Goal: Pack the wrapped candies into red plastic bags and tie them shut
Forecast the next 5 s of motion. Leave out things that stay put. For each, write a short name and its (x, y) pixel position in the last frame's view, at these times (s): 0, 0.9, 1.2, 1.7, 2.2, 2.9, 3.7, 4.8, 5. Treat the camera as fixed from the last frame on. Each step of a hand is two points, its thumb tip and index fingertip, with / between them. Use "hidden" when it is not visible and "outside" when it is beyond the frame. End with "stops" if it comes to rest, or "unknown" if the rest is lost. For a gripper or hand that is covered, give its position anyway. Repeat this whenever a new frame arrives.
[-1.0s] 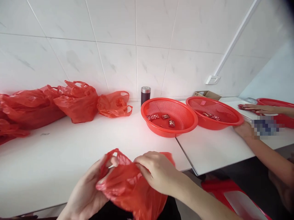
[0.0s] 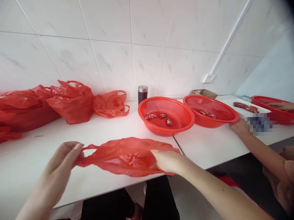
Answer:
red plastic bag: (129, 157) (148, 163) (150, 154) (143, 148) (139, 145) (138, 149) (138, 151) (142, 146) (140, 146)
handful of red wrapped candies: (152, 116) (152, 116) (152, 116) (146, 117) (146, 111) (135, 140) stops
handful of red wrapped candies: (166, 119) (166, 119) (166, 119) (166, 119) (166, 119) (160, 119) (141, 136) (143, 147) (143, 147)
handful of red wrapped candies: hidden hidden hidden hidden hidden (147, 117) (147, 117) (144, 115) (145, 110)
right hand: (153, 169)/(147, 156) (159, 121)/(156, 115) (157, 131)/(150, 117) (146, 123)/(143, 118) (142, 110)/(143, 112) (161, 123)/(156, 114) (140, 134)/(137, 129) (144, 116)/(145, 114) (141, 110)/(143, 112)

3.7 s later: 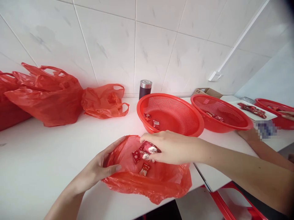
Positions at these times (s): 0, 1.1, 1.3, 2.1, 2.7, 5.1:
red plastic bag: (147, 174) (151, 164) (149, 165) (148, 168) (147, 169) (109, 202)
red plastic colander basket: (170, 116) (170, 116) (170, 116) (170, 116) (170, 116) (185, 129)
handful of red wrapped candies: (150, 150) (150, 161) (150, 161) (150, 161) (150, 161) hidden
handful of red wrapped candies: (152, 120) (147, 115) (151, 111) (135, 155) (135, 155) hidden
red wrapped candy: hidden hidden (148, 118) (149, 124) (150, 131) hidden
left hand: (122, 162)/(127, 137) (125, 159)/(130, 138) (124, 159)/(127, 136) (126, 158)/(128, 136) (125, 158)/(124, 135) (111, 119)/(117, 134)
right hand: (152, 153)/(145, 143) (147, 117)/(148, 115) (146, 111)/(147, 113) unknown

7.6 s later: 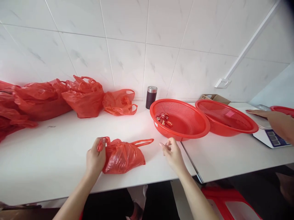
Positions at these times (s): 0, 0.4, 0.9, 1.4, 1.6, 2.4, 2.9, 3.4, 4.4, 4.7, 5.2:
red plastic bag: (123, 157) (125, 152) (127, 149) (125, 151) (123, 151) (116, 145) (40, 104) stops
red plastic bag: hidden hidden hidden hidden hidden hidden (120, 103) (121, 113) (155, 145) (150, 157) (144, 159)
red plastic bag: (119, 102) (119, 102) (119, 102) (119, 102) (119, 102) (119, 102) (119, 102) (122, 109) (127, 95) stops
left hand: (106, 140)/(108, 144) (107, 144)/(110, 147) (121, 144)/(125, 142) (122, 143)/(123, 146) (113, 137)/(115, 144) (117, 138)/(118, 138) (95, 114)/(92, 109) (116, 127)/(117, 125) (136, 133)/(138, 125) (140, 154)/(141, 160) (128, 151)/(131, 157)
right hand: (160, 144)/(166, 147) (144, 146)/(145, 151) (134, 145)/(134, 138) (130, 146)/(132, 138) (137, 141)/(133, 141) (154, 138)/(153, 134) (149, 142)/(148, 142) (146, 141)/(143, 141) (162, 141)/(160, 137) (154, 141)/(151, 141) (158, 141)/(159, 139)

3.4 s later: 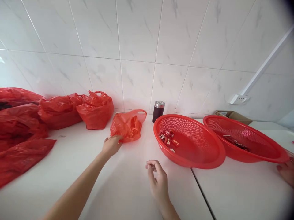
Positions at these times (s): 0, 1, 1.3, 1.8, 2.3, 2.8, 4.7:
red plastic bag: (126, 127) (159, 179) (152, 195) (144, 196) (131, 201) (136, 194) (148, 169)
red plastic bag: (127, 125) (132, 129) stops
handful of red wrapped candies: (169, 135) (169, 135) (169, 135) (169, 135) (169, 135) (169, 135) (173, 123)
left hand: (120, 141)/(122, 140) (139, 154)/(142, 144) (141, 184)/(142, 191) (127, 178)/(130, 185) (127, 177)/(130, 181) (105, 170)/(104, 161) (123, 173)/(127, 162)
right hand: (150, 165)/(146, 164) (168, 171)/(165, 165) (159, 169)/(155, 168) (164, 168)/(165, 164) (137, 189)/(136, 176) (163, 176)/(155, 169) (167, 127)/(169, 125)

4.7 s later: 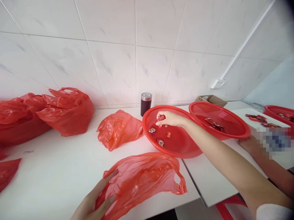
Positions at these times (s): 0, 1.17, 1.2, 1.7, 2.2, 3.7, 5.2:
red plastic bag: (140, 180) (138, 179) (139, 180) (139, 178) (138, 179) (138, 178) outside
handful of red wrapped candies: (162, 119) (136, 171) (136, 171) (136, 171) (136, 171) hidden hidden
handful of red wrapped candies: (157, 137) (160, 140) (160, 140) (154, 131) (162, 143) (135, 169) hidden
left hand: (114, 188)/(117, 171) (114, 194)/(113, 168) (113, 194)/(112, 168) (112, 191)/(108, 168) (109, 192)/(105, 169) (117, 190)/(125, 171) (108, 203)/(123, 142)
right hand: (157, 124)/(158, 122) (166, 145)/(163, 140) (165, 145)/(162, 141) (156, 138)/(151, 128) (168, 155)/(162, 151) (145, 175)/(141, 165) (121, 163)/(112, 172)

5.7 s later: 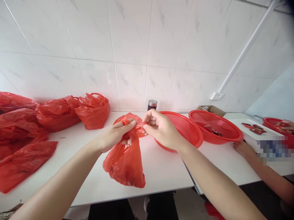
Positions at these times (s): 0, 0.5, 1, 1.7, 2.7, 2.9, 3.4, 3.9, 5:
red plastic bag: (126, 158) (140, 150) (131, 167) (137, 165) (135, 165) (133, 169) (141, 171) (139, 171) (119, 156)
left hand: (136, 123)/(133, 139) (130, 133)/(139, 130) (115, 155)/(117, 162) (122, 153)/(122, 162) (113, 161)/(113, 169) (106, 164)/(103, 177) (140, 164)/(142, 161) (136, 156)/(137, 160) (115, 143)/(114, 147)
right hand: (145, 130)/(146, 128) (141, 131)/(135, 127) (154, 149)/(158, 153) (150, 153)/(156, 158) (154, 153)/(156, 162) (155, 153)/(157, 161) (159, 154)/(159, 162) (148, 153)/(141, 151) (142, 156)/(137, 158)

